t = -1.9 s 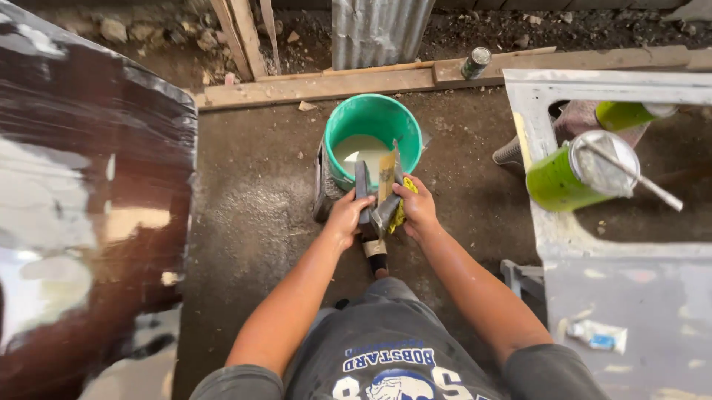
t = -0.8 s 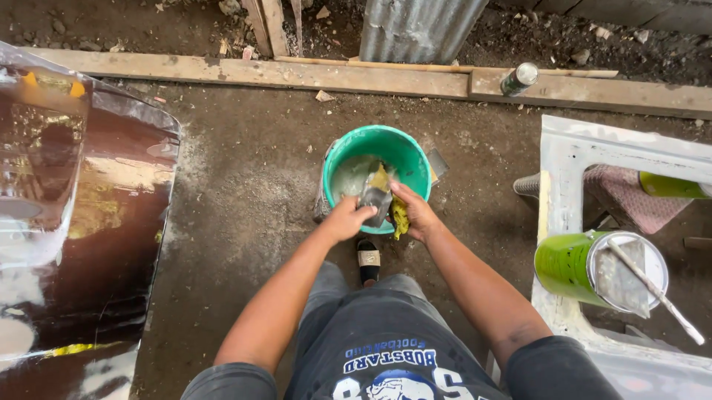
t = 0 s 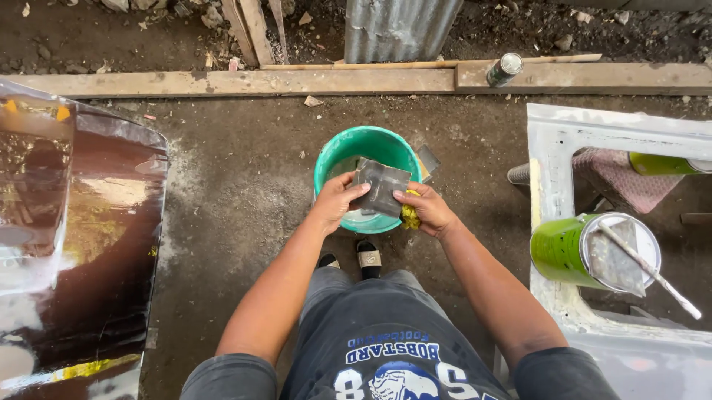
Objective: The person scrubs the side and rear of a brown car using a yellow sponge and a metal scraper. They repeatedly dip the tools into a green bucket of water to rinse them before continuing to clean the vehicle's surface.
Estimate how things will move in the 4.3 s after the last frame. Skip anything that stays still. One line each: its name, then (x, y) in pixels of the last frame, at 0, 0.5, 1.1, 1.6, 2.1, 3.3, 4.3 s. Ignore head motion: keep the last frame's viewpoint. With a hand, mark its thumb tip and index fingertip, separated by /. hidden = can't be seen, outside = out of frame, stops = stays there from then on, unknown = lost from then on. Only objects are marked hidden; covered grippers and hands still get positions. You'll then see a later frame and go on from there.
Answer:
gray sandpaper sheet with yellow backing: (380, 187) (382, 190) (381, 193) (379, 191) (381, 199) (369, 206) (340, 200)
yellow and dark gray sponge cloth: (411, 210) (402, 212) (401, 218) (400, 205) (402, 210) (395, 212) (355, 187)
left hand: (367, 186)/(365, 174) (376, 191)/(376, 187) (378, 202)/(378, 176) (377, 193)/(376, 167) (377, 189)/(372, 184) (375, 208)/(382, 195) (342, 201)/(339, 192)
right hand: (396, 193)/(388, 184) (388, 195)/(386, 188) (385, 197)/(386, 211) (387, 194)/(380, 189) (389, 196)/(382, 193) (384, 190)/(378, 194) (376, 192)/(383, 174)

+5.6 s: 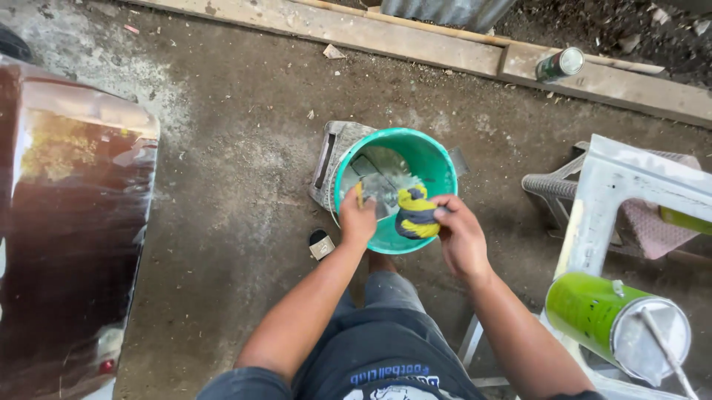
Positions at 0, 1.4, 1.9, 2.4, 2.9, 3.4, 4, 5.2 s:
gray sandpaper sheet with yellow backing: (372, 196) (213, 312) outside outside outside outside outside outside
yellow and dark gray sponge cloth: (416, 213) (203, 323) outside outside outside outside outside outside
left hand: (371, 198)/(364, 186) (220, 302)/(218, 294) outside outside outside outside outside outside
right hand: (439, 212)/(431, 202) (201, 336)/(177, 311) outside outside outside outside outside outside

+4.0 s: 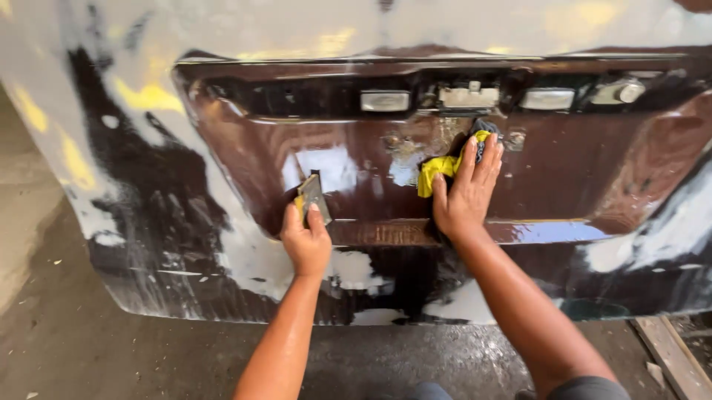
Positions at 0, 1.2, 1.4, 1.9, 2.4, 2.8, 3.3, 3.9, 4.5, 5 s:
gray sandpaper sheet with yellow backing: (311, 199) (302, 193) (297, 209) (301, 180) (301, 185) (308, 191) (308, 192) (313, 192) (420, 202) (440, 197)
yellow and dark gray sponge cloth: (458, 159) (282, 108) (202, 132) (344, 111) (328, 109) (460, 95) (504, 112) (624, 96) outside (681, 106)
left hand: (313, 205)/(307, 207) (300, 204)/(300, 197) (296, 207)/(295, 197) (302, 195)/(301, 191) (301, 196)/(299, 189) (306, 198)/(305, 191) (305, 199)/(300, 191) (312, 198)/(307, 193) (420, 207)/(414, 199) (442, 198)/(434, 194)
right hand: (437, 174)/(473, 139) (288, 125)/(270, 79) (209, 132)/(164, 100) (349, 112)/(344, 62) (347, 120)/(313, 78) (464, 100)/(498, 53) (503, 112)/(526, 98) (612, 100)/(638, 84) outside (691, 111)/outside

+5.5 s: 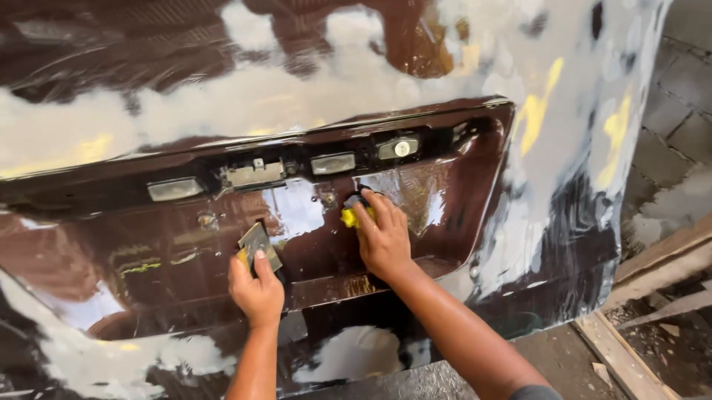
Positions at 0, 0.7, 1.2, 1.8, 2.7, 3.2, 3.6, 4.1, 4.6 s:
gray sandpaper sheet with yellow backing: (258, 249) (256, 251) (241, 263) (149, 278) (146, 295) outside (87, 284) (52, 268) (18, 223)
yellow and dark gray sponge cloth: (355, 210) (350, 174) (296, 169) (128, 174) (32, 247) (103, 264) (105, 247) (108, 248) (111, 236)
left hand: (260, 253)/(253, 256) (257, 255)/(250, 252) (237, 272)/(234, 264) (142, 293)/(142, 287) (140, 312)/(135, 296) outside (115, 323)/(98, 278) (90, 311)/(67, 252) (61, 289)/(32, 223)
right hand: (361, 222)/(364, 197) (358, 182)/(354, 166) (301, 191)/(291, 173) (148, 186)/(122, 167) (54, 273)/(15, 241) (111, 284)/(95, 260) (108, 263)/(102, 240) (112, 261)/(104, 237) (112, 252)/(113, 228)

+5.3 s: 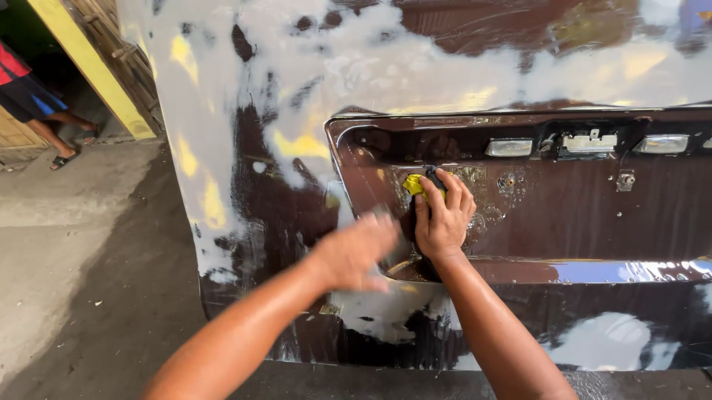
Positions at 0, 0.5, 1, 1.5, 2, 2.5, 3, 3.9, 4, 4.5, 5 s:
gray sandpaper sheet with yellow backing: (380, 228) (366, 161) (354, 164) (373, 205) (393, 238) (390, 243) (383, 207) (381, 172) (381, 178) (392, 204) (396, 223)
yellow and dark gray sponge cloth: (422, 183) (425, 184) (418, 184) (424, 184) (422, 186) (424, 186) (428, 186) (421, 188) (420, 192) (429, 199) (435, 207)
left hand: (388, 289)/(394, 229) (389, 219)/(371, 153) (382, 229)/(359, 158) (388, 269)/(376, 200) (411, 302)/(395, 232) (399, 312)/(398, 244) (404, 268)/(393, 200) (414, 241)/(397, 175) (421, 240)/(394, 173) (431, 277)/(404, 204) (431, 285)/(407, 220)
right hand: (419, 197)/(423, 179) (422, 197)/(425, 180) (422, 197)/(426, 180) (421, 198)/(425, 180) (425, 199)/(428, 181) (426, 199)/(427, 182) (428, 200)/(429, 182) (424, 203)/(424, 187) (423, 206)/(423, 189) (424, 206)/(426, 187) (438, 214)/(438, 199)

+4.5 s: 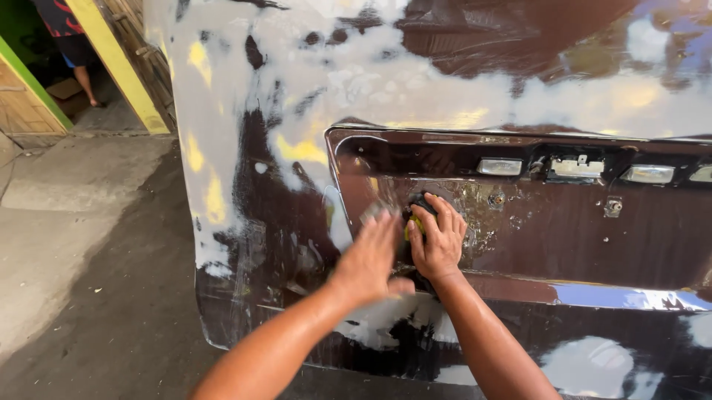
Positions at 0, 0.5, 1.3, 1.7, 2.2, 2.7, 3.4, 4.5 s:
gray sandpaper sheet with yellow backing: (380, 219) (384, 238) (420, 220) (435, 239) (433, 201) (388, 184) (363, 208) (336, 176)
yellow and dark gray sponge cloth: (417, 217) (423, 225) (475, 235) (481, 236) (484, 232) stops
left hand: (413, 294)/(393, 220) (413, 303)/(395, 236) (460, 285)/(438, 219) (470, 316)/(450, 240) (473, 263)/(451, 202) (442, 205)/(394, 174) (405, 253)/(372, 197) (376, 233)/(348, 174)
right hand: (411, 223)/(415, 205) (425, 232)/(426, 217) (477, 242)/(480, 227) (481, 241)/(484, 226) (486, 243)/(488, 228) (489, 242)/(490, 229) (488, 241)/(490, 226) (479, 244)/(496, 229)

